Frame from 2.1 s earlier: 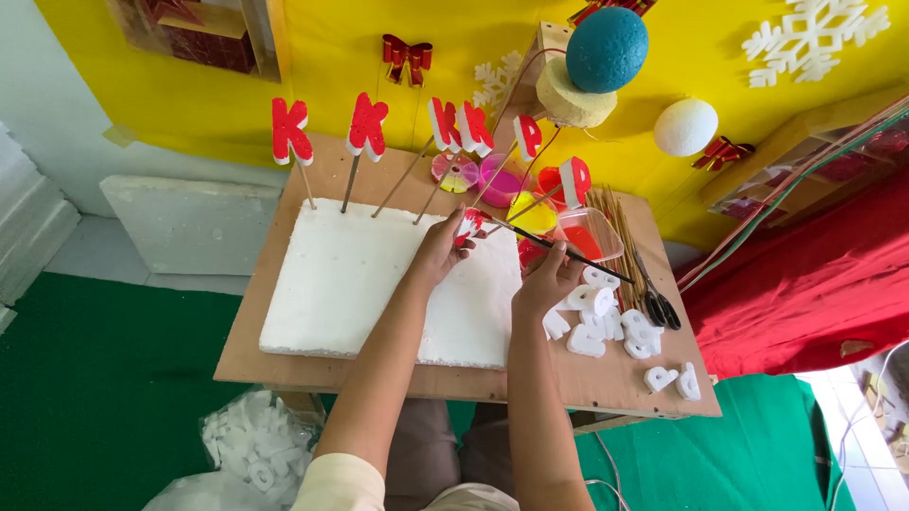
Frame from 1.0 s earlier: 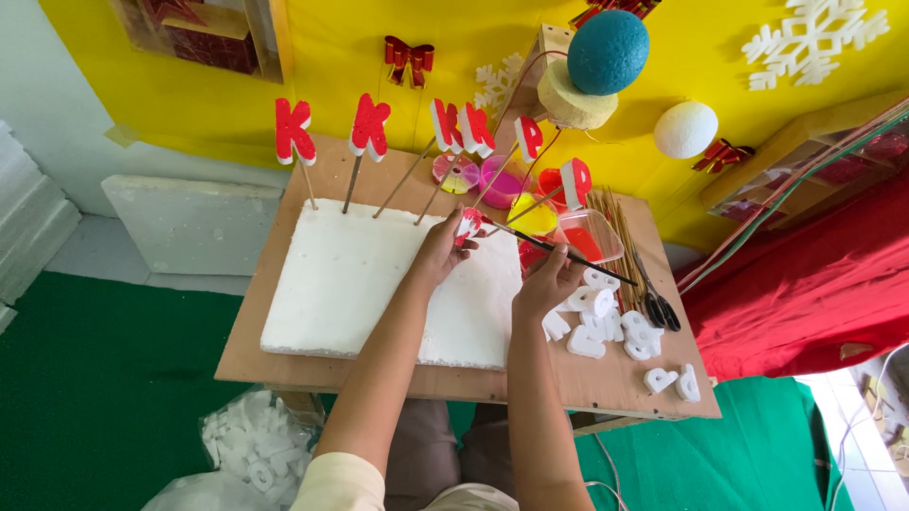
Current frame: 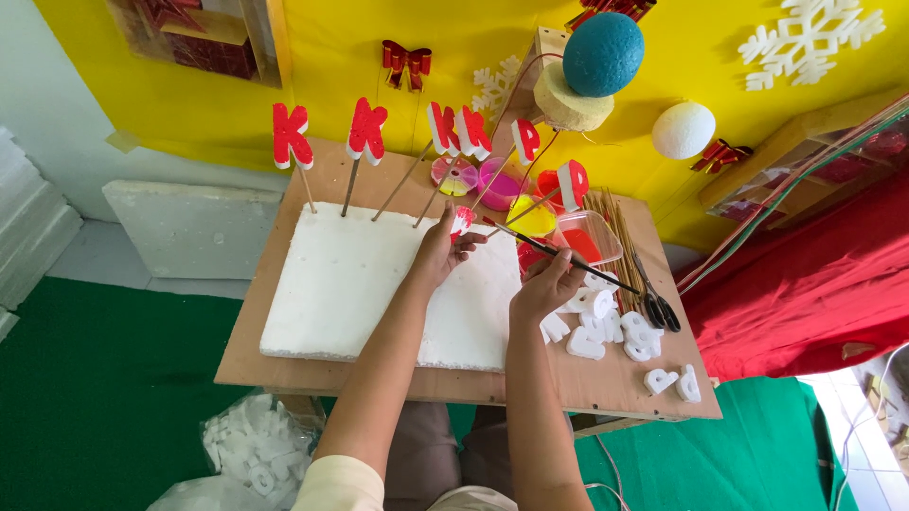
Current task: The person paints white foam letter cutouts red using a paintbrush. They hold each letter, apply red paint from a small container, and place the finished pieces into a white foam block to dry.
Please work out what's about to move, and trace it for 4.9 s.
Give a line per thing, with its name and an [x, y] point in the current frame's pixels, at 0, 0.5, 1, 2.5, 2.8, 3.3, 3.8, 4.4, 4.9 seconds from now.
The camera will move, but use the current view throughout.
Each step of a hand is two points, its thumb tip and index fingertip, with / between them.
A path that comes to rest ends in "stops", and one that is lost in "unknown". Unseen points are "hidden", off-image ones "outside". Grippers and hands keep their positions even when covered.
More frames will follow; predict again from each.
red-painted foam letter P: [460, 221] [464, 224] [464, 221] [456, 228] [456, 228] [460, 229] [456, 253] [460, 329] [460, 329]
left hand: [448, 200]/[474, 218] [451, 201]/[470, 221] [457, 203]/[469, 223] [455, 218]/[471, 221] [453, 218]/[469, 223] [451, 208]/[470, 224] [450, 208]/[478, 222] [444, 203]/[480, 219] [463, 248]/[451, 244]

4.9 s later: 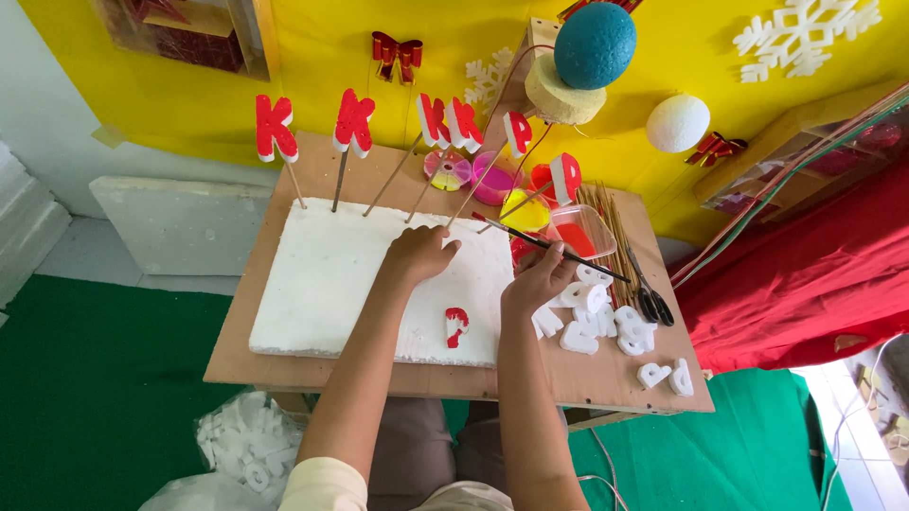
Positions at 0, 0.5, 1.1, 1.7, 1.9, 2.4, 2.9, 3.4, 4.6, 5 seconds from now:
red-painted foam letter P: [454, 325] [454, 325] [447, 258] [435, 251] stops
black-handled paintbrush: [550, 247] [547, 245] [545, 244] [531, 242] stops
left hand: [458, 243]/[445, 239] [456, 356]/[454, 296] [450, 285]/[446, 236] [445, 277]/[431, 234] stops
right hand: [565, 244]/[558, 243] [566, 239]/[556, 239] [562, 241]/[553, 242] [540, 235]/[533, 237] [535, 232]/[529, 236] stops

